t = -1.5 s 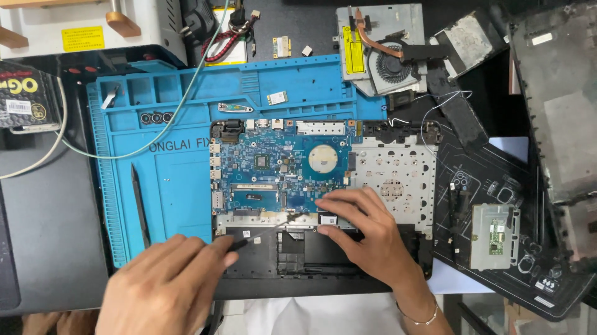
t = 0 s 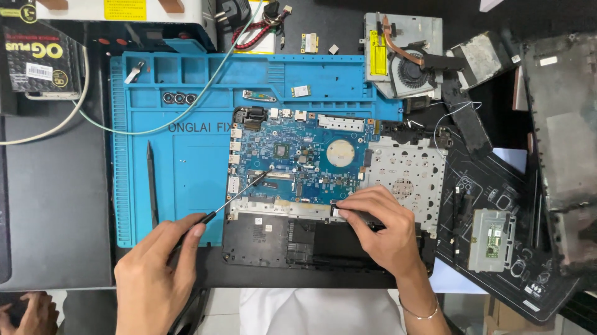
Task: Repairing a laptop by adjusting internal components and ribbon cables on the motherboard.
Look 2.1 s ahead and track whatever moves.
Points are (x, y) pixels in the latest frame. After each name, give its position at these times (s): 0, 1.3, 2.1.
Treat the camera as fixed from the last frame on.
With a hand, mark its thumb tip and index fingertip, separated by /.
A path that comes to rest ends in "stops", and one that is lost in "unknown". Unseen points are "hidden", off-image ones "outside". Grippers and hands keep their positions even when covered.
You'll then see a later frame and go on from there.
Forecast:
black-handled precision screwdriver: (217, 211) (219, 209) (243, 214)
left hand: (198, 228)/(197, 217) (200, 223)/(198, 213) (219, 228)/(222, 211)

